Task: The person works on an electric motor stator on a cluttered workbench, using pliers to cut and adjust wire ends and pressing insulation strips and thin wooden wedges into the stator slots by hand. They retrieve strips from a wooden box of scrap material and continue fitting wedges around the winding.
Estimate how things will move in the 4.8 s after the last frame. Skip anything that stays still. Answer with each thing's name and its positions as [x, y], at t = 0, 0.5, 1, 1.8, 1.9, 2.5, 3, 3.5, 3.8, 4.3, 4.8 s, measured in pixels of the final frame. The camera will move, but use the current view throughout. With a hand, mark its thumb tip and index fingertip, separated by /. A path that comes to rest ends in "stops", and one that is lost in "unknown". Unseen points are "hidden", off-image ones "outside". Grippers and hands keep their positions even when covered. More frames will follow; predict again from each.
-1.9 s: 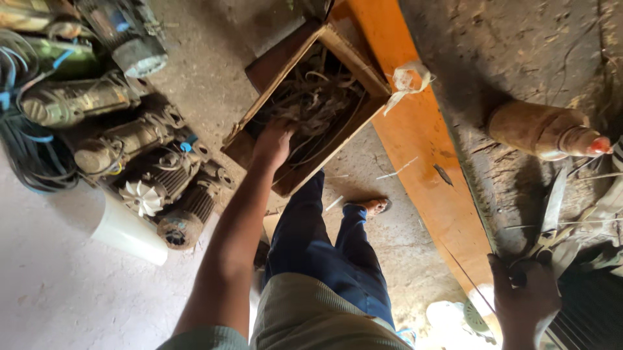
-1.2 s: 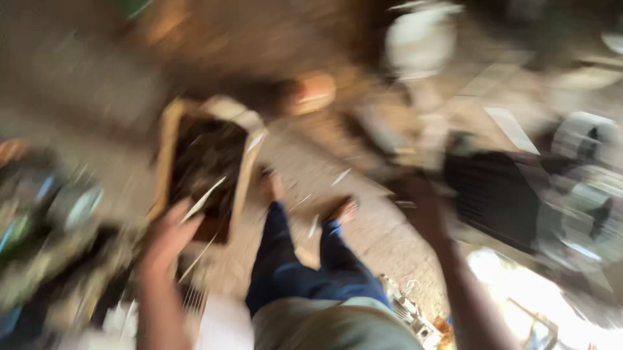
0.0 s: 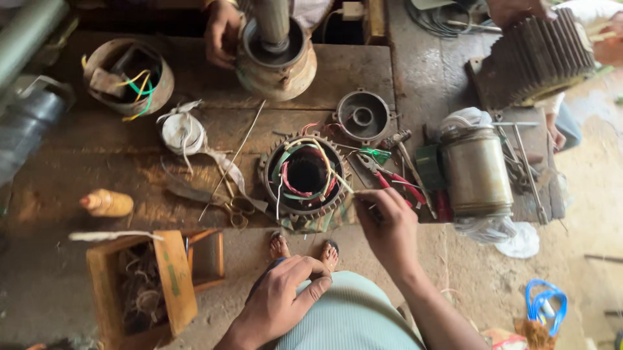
large metal scissors: [216, 201] [216, 201] [216, 201] [217, 199] [219, 199] [213, 212] [211, 220] [223, 192] stops
finned motor stator with windings: [305, 175] [305, 175] [305, 175] [305, 175] [305, 175] [305, 175] [305, 175] [305, 175] [305, 175] [315, 177] [339, 180]
pale green insulation sleeve: [343, 183] [363, 210] [383, 237] [147, 190] [168, 173] [211, 167] hidden hidden hidden [371, 192] [445, 220]
left hand: [324, 283]/[321, 276] [341, 258]/[354, 243] [340, 251]/[339, 248] [167, 233]/[169, 236] [172, 215]/[174, 219] [201, 200]/[199, 195] [188, 201]/[186, 200] [232, 250]/[233, 243] [284, 255]/[283, 246] [321, 206]/[332, 192] [385, 217]/[403, 203]
right hand: [359, 204]/[359, 195] [356, 263]/[363, 247] [366, 210]/[365, 207] [241, 215]/[239, 202] [240, 218]/[241, 203] [220, 244]/[229, 234] [213, 247]/[230, 243] [233, 251]/[223, 221] [298, 271]/[296, 258] [375, 206]/[373, 190] [437, 226]/[441, 207]

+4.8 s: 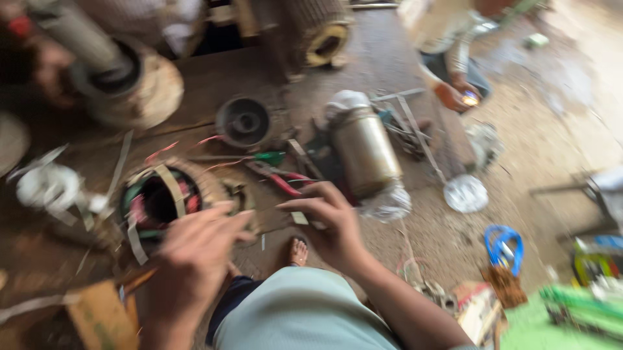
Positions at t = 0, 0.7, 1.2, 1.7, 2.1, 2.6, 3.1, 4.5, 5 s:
pale green insulation sleeve: [298, 217] [349, 233] [347, 230] [340, 238] [315, 227] [278, 210] [238, 201] [201, 203] [201, 203]
left hand: [226, 233]/[242, 213] [281, 247]/[269, 233] [277, 244]/[262, 236] [273, 239]/[263, 222] [261, 227]/[253, 218] [242, 211]/[242, 202] [207, 200]/[213, 174] [177, 316]/[174, 311] [160, 348]/[152, 349]
right hand: [295, 224]/[287, 206] [313, 237]/[314, 226] [310, 232]/[311, 226] [292, 234]/[290, 230] [283, 229]/[278, 218] [252, 212]/[244, 202] [216, 206]/[209, 194] [301, 206]/[295, 191] [194, 288]/[187, 283]

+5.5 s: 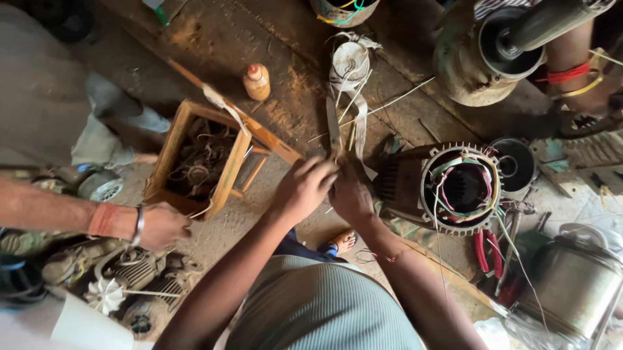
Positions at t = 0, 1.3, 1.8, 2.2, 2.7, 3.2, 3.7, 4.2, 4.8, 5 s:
large metal scissors: [336, 148] [347, 174] [348, 162] [372, 128] stops
pale yellow insulation sleeve: hidden [339, 126] [338, 121] [313, 142] [401, 210] [569, 342] [579, 307] [496, 258] [422, 187] [418, 187]
left hand: [333, 176]/[331, 168] [336, 124]/[338, 118] [337, 114]/[337, 111] [304, 147]/[312, 154] [409, 256]/[422, 245] [523, 303]/[515, 290] [517, 287]/[521, 279] [442, 211]/[465, 202] [430, 188]/[437, 187] [432, 192]/[435, 185]
right hand: [326, 181]/[332, 161] [339, 201]/[331, 207] [342, 178]/[337, 190] [335, 175]/[342, 159] [395, 294]/[399, 291] [566, 341]/[580, 333] [577, 313]/[587, 302] [491, 254]/[502, 246] [422, 273]/[434, 274] [454, 257]/[453, 247]

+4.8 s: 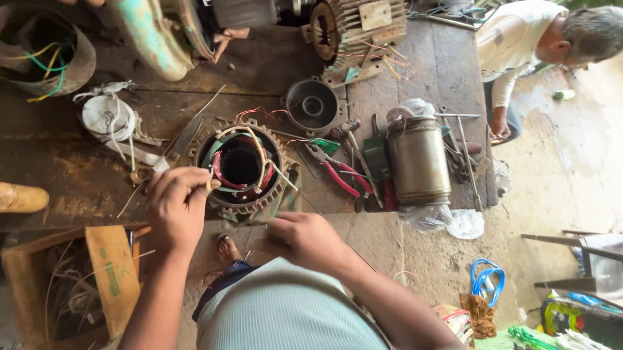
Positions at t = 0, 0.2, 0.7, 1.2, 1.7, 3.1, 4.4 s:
small dark scraping blade: hidden hidden [314, 192] [349, 223] [224, 218] [197, 239] [179, 216]
left hand: [207, 179]/[204, 176] [215, 180]/[206, 174] [288, 220]/[288, 207] [240, 232]/[228, 236] [145, 237]/[168, 241] [146, 253]/[156, 249] [149, 266]/[158, 260]
right hand: [266, 247]/[278, 239] [320, 202]/[314, 195] [326, 216]/[321, 198] [353, 229]/[343, 215] [238, 235]/[241, 226] [204, 259]/[200, 251] [199, 238]/[199, 228]

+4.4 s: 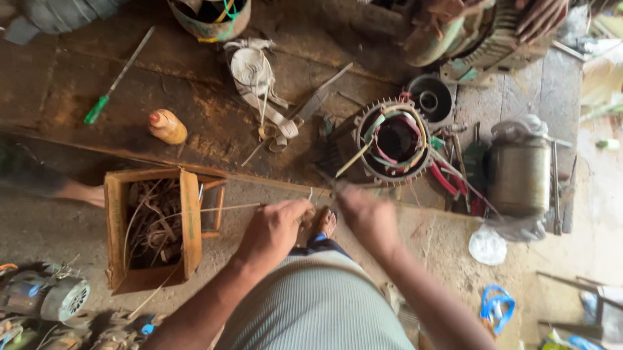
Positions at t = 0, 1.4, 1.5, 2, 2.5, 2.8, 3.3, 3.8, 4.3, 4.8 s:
small dark scraping blade: [324, 177] [323, 177] [329, 186] [332, 196] [326, 178] [325, 176] [327, 176] [348, 182] [328, 179] [330, 180]
left hand: [296, 215]/[305, 212] [296, 214]/[302, 220] [292, 218]/[299, 218] [280, 221]/[296, 215] [291, 222]/[299, 214] [293, 221]/[300, 216] [290, 225]/[295, 224] [292, 215]/[300, 205] [286, 217]/[299, 206] [291, 220]/[304, 207]
right hand: [339, 201]/[340, 192] [328, 212]/[327, 202] [330, 206]/[330, 197] [332, 214]/[335, 201] [333, 212]/[331, 193] [333, 204]/[334, 199] [335, 211]/[334, 208] [353, 198]/[360, 197] [333, 205]/[335, 198] [331, 205]/[338, 204]

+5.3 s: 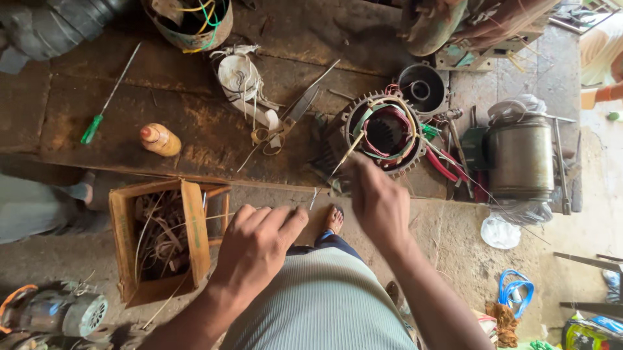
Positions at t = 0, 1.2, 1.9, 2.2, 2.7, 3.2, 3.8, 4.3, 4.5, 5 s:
small dark scraping blade: [346, 165] [351, 176] [324, 172] [328, 176] [326, 174] [333, 180] [331, 178] [329, 176] stops
left hand: [289, 224]/[301, 210] [299, 219]/[303, 207] [295, 225]/[299, 214] [308, 229]/[309, 217] [313, 230]/[311, 218] [298, 229]/[307, 214] [307, 204]/[311, 191] [286, 228]/[299, 213] [298, 223]/[306, 211] [312, 220]/[306, 219]
right hand: [348, 182]/[347, 172] [356, 191]/[356, 189] [328, 201]/[328, 196] [337, 195]/[337, 188] [334, 198]/[332, 186] [337, 203]/[332, 194] [334, 222]/[335, 198] [331, 207]/[330, 194] [333, 198]/[335, 191] [335, 207]/[329, 199]

